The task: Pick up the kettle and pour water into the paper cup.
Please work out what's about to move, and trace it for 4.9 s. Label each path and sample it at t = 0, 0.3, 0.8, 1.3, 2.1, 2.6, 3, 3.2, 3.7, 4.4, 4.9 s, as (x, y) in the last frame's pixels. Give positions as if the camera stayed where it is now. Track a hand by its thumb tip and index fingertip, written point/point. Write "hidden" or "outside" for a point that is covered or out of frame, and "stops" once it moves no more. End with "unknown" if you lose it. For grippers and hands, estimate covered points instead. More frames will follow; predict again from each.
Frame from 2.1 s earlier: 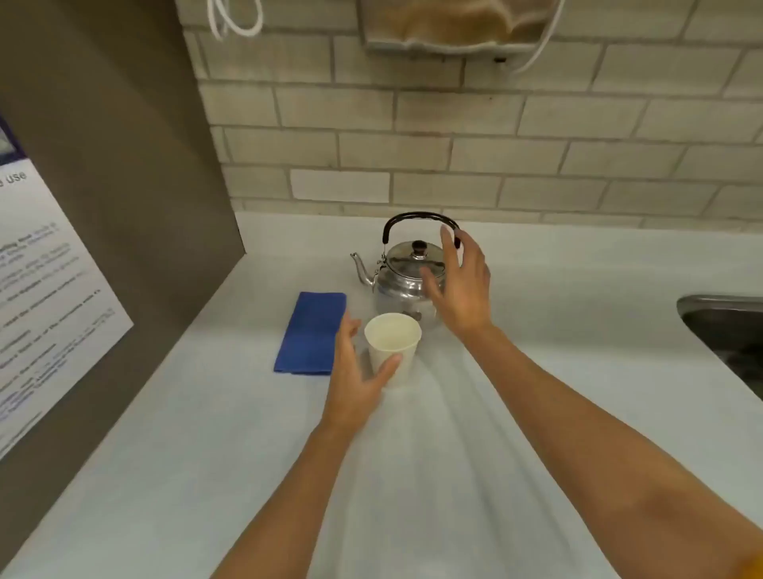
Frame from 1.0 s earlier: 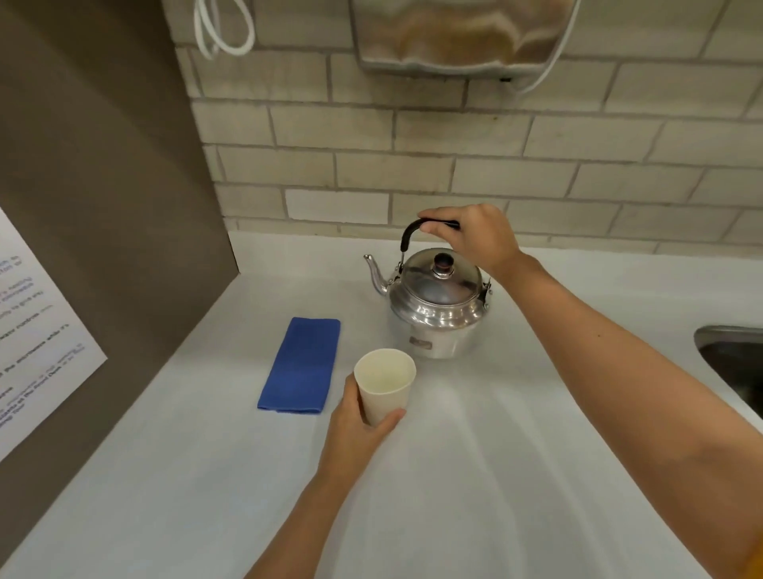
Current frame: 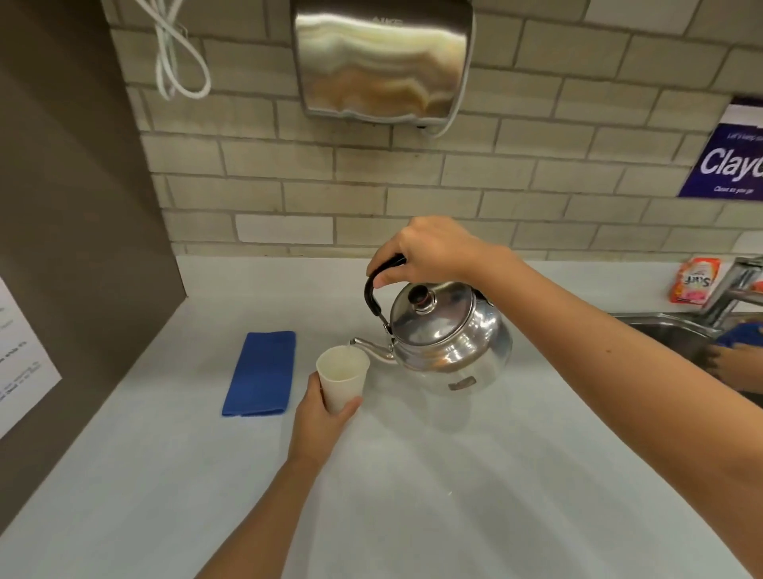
silver kettle with black handle: (447, 334) (448, 331) (452, 330) (454, 331) (454, 330) (452, 330) (451, 328) (451, 329) (450, 330) (448, 328) (435, 320)
right hand: (371, 280)/(366, 270) (362, 288)/(358, 278) (361, 289)/(357, 280) (363, 290)/(359, 281) (364, 290)/(359, 280) (363, 291)/(357, 281) (360, 291)/(355, 281) (360, 291)/(354, 282) (358, 291)/(352, 282) (355, 292)/(351, 282) (398, 251)/(391, 244)

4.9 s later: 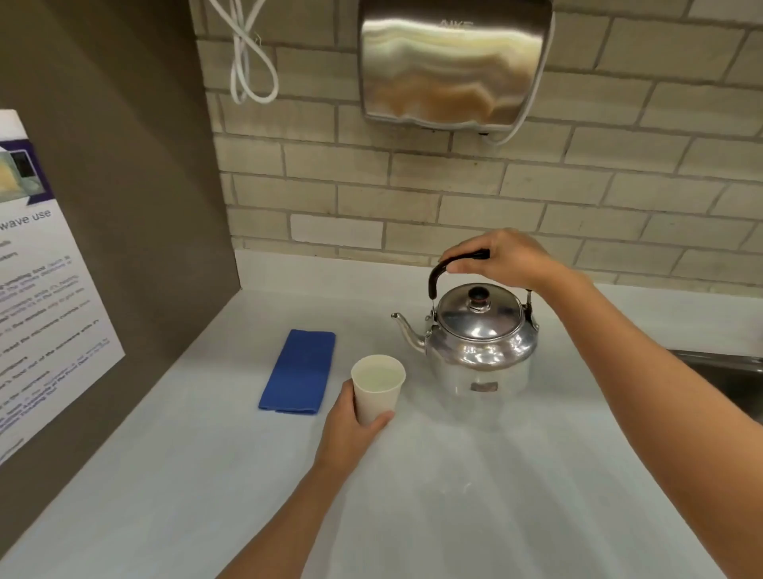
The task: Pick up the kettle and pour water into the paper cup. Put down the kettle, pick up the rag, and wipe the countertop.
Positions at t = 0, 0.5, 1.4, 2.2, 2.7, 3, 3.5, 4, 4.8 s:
silver kettle with black handle: (479, 339) (411, 331) (403, 334) stops
folded blue rag: (299, 371) (299, 371) (299, 371) (242, 396) (262, 477) (412, 530) (457, 490) (493, 472) (517, 423)
left hand: (395, 413)/(368, 378) (396, 411)/(371, 375) (339, 407)/(334, 367) (264, 374)/(269, 351) (289, 439)/(281, 406) (427, 480)/(387, 446) (468, 449)/(439, 415) (497, 436)/(474, 402) (527, 395)/(509, 369)
right hand: (445, 264)/(438, 256) (392, 267)/(389, 262) (440, 351)/(434, 332) (434, 422)/(433, 400) (448, 421)/(445, 398) (510, 437)/(503, 411) (548, 429)/(537, 408) (544, 409)/(537, 392) (553, 404)/(542, 391)

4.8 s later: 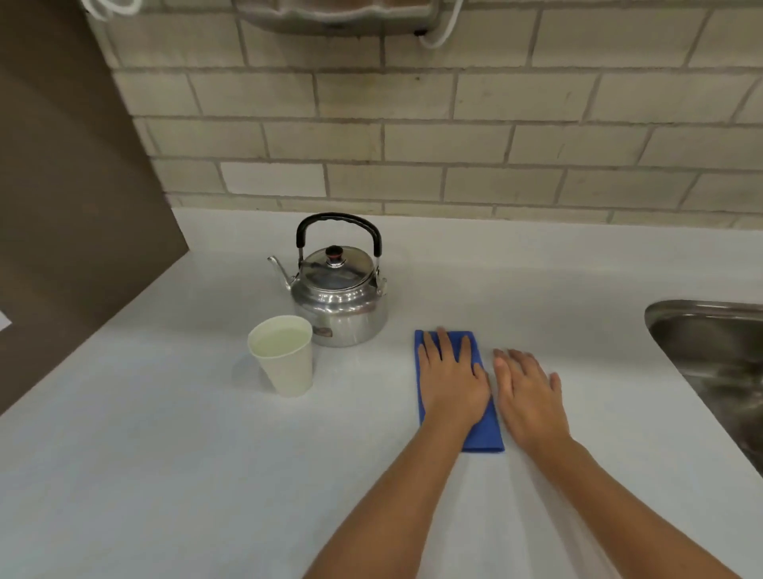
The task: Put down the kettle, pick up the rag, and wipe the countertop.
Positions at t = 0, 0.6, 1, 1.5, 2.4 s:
folded blue rag: (457, 389) (203, 494) (204, 497) (196, 337) (229, 361)
left hand: (473, 358)/(458, 328) (225, 445)/(216, 407) (224, 449)/(210, 407) (211, 316)/(204, 296) (254, 337)/(257, 312)
right hand: (501, 368)/(495, 353) (380, 397)/(381, 373) (377, 393)/(381, 371) (385, 363)/(391, 347) (369, 354)/(383, 339)

